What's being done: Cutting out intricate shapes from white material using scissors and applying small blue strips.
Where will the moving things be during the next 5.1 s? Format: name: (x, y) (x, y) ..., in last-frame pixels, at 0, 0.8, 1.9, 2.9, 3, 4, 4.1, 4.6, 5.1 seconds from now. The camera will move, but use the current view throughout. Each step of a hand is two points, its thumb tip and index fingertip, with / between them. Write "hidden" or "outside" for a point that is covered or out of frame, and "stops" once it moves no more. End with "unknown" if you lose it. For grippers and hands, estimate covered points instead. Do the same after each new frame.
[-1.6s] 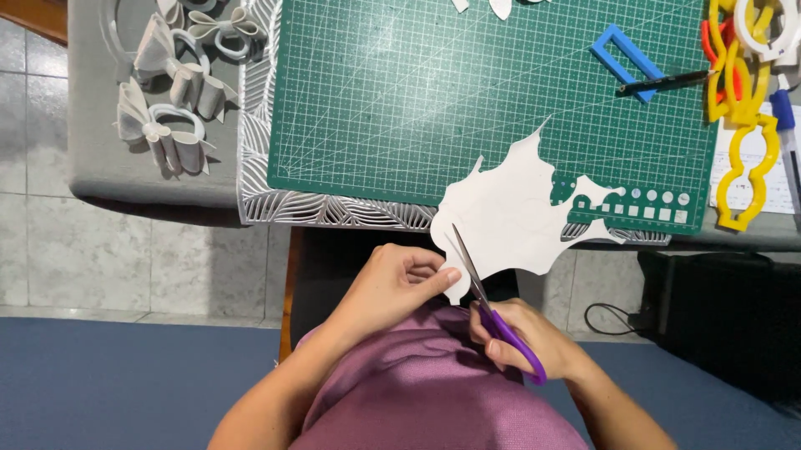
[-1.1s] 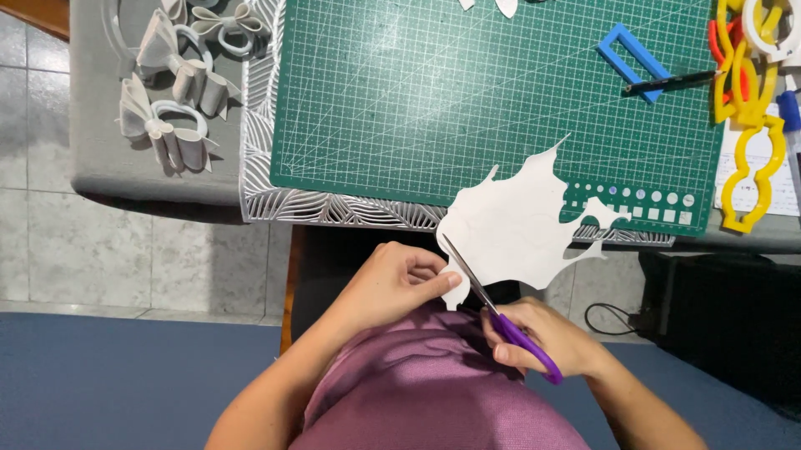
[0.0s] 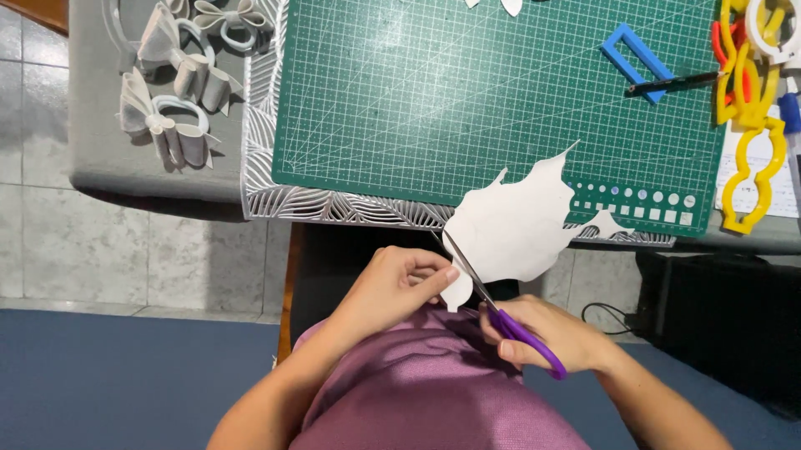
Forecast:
purple-handled scissors: (493, 309) (498, 309) (499, 322) (500, 326) (501, 326) (508, 329) (507, 329) (519, 327) (525, 325)
jagged white sheet of material: (516, 229) (516, 232) (527, 230) (532, 229) (533, 228) (540, 224) (540, 223) (548, 218) (560, 222)
left hand: (456, 273)/(460, 282) (457, 282)/(458, 292) (474, 280)/(473, 289) (480, 280)/(476, 288) (480, 275)/(472, 280) (487, 269)/(484, 272) (486, 269)/(483, 272) (498, 262)/(496, 260) (514, 260)/(513, 243)
right hand: (499, 349)/(505, 344) (499, 353)/(520, 343) (506, 367)/(501, 360) (493, 359)/(494, 357) (495, 360)/(497, 358) (497, 356)/(501, 357) (495, 355)/(503, 358) (511, 358)/(500, 355) (530, 367)/(504, 358)

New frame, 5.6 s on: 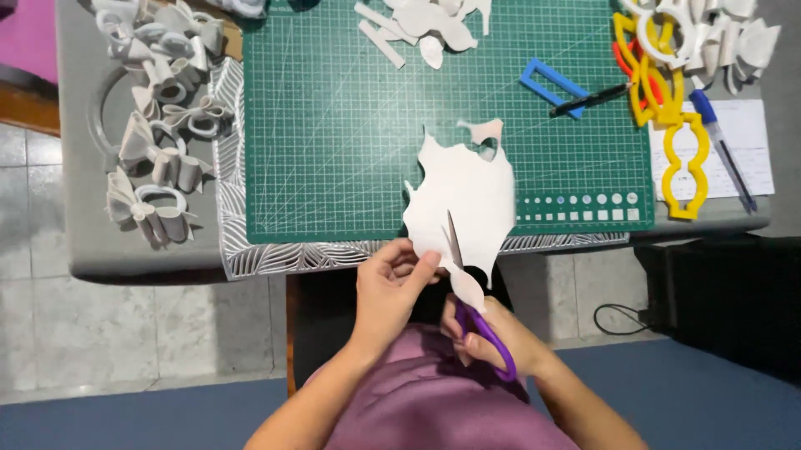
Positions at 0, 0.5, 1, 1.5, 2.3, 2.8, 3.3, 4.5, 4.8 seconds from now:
purple-handled scissors: (466, 302) (457, 305) (454, 304) (456, 312) (464, 324) (464, 325) (467, 323) (454, 317) (456, 319)
jagged white sheet of material: (463, 200) (453, 209) (448, 206) (452, 212) (462, 221) (472, 235) (476, 241) (480, 249) (481, 253)
left hand: (437, 257)/(434, 254) (434, 271)/(435, 281) (435, 274)/(439, 281) (433, 277)/(435, 285) (437, 281)/(439, 281) (437, 284)/(439, 287) (435, 283)/(431, 296) (432, 282)/(427, 299) (432, 283)/(426, 302)
right hand: (468, 343)/(462, 339) (463, 343)/(450, 345) (458, 344)/(446, 346) (456, 350)/(454, 352) (457, 351)/(444, 336) (459, 352)/(451, 357) (457, 354)/(468, 371) (454, 358)/(457, 358) (454, 358)/(464, 362)

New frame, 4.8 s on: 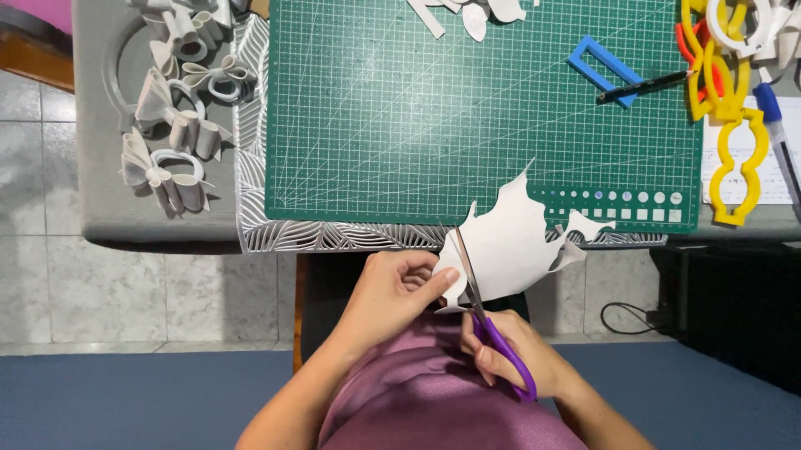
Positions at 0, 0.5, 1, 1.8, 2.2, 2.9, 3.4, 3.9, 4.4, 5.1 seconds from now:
purple-handled scissors: (479, 311) (480, 311) (482, 311) (491, 310) (495, 310) (501, 310) (488, 306) (473, 311) (474, 303) (506, 214)
jagged white sheet of material: (511, 244) (511, 237) (509, 237) (511, 239) (512, 240) (514, 242) (514, 241) (515, 238) (519, 240) (478, 196)
white bow-shaped cutout: hidden hidden hidden hidden hidden (459, 297) (461, 294) (460, 297) (460, 289) (448, 182)
left hand: (456, 272)/(447, 290) (454, 268)/(455, 274) (457, 272)/(457, 281) (461, 274)/(458, 287) (462, 279)/(458, 292) (466, 281)/(463, 292) (463, 270)/(464, 282) (461, 271)/(459, 283) (462, 264)/(461, 276) (458, 173)/(463, 175)
right hand: (477, 354)/(483, 356) (476, 353)/(482, 354) (482, 354)/(488, 351) (498, 357)/(501, 344) (500, 361)/(507, 344) (500, 358)/(517, 340) (494, 354)/(492, 344) (466, 350)/(469, 350) (468, 343)/(471, 345) (494, 257)/(513, 259)

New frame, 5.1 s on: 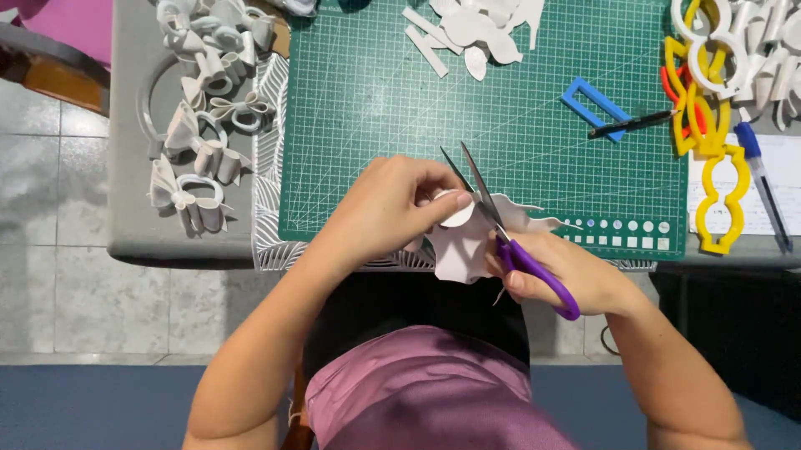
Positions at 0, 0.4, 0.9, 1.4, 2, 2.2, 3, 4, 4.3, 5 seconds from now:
purple-handled scissors: (503, 238) (507, 224) (510, 222) (525, 206) (609, 275) (604, 279) (583, 287) (565, 219) (586, 220) (553, 335)
jagged white sheet of material: (473, 240) (473, 240) (473, 240) (473, 240) (473, 240) (473, 240) (514, 225) (451, 215) (460, 215) (471, 199)
white bow-shaped cutout: (451, 210) (452, 191) (455, 189) (435, 186) outside (477, 4) stops
left hand: (460, 201)/(464, 202) (459, 187)/(465, 189) (463, 186)/(470, 188) (454, 173)/(463, 174) (469, 21)/outside (462, 97)/(460, 82) (505, 208)/(487, 197) (509, 243)/(443, 203) (516, 232)/(454, 206) (485, 247)/(464, 186)
right hand: (492, 278)/(510, 279) (494, 260)/(517, 266) (501, 268)/(518, 264) (505, 247)/(521, 257) (569, 295)/(576, 310) (565, 297)/(576, 310) (538, 308)/(545, 311) (506, 242)/(515, 229) (524, 241)/(531, 229) (552, 395)/(537, 372)

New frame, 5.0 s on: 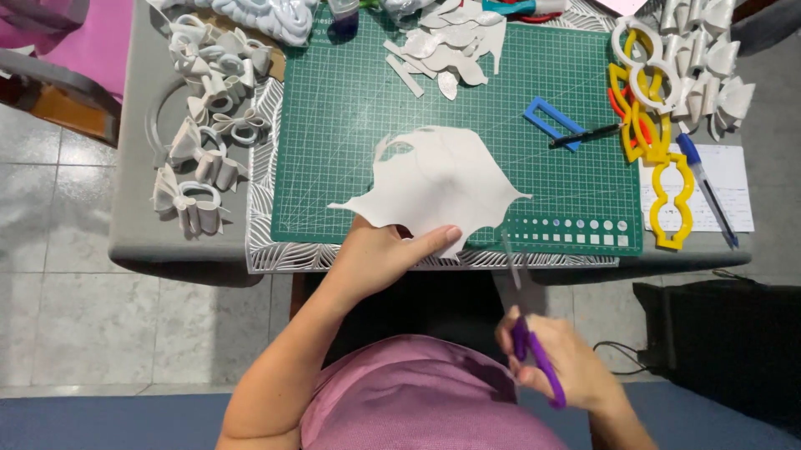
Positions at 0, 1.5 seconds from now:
purple-handled scissors: (522, 319) (501, 295)
jagged white sheet of material: (436, 185) (457, 202)
left hand: (454, 234)/(436, 185) (477, 250)/(465, 204)
right hand: (520, 369)/(511, 358) (485, 342)/(496, 326)

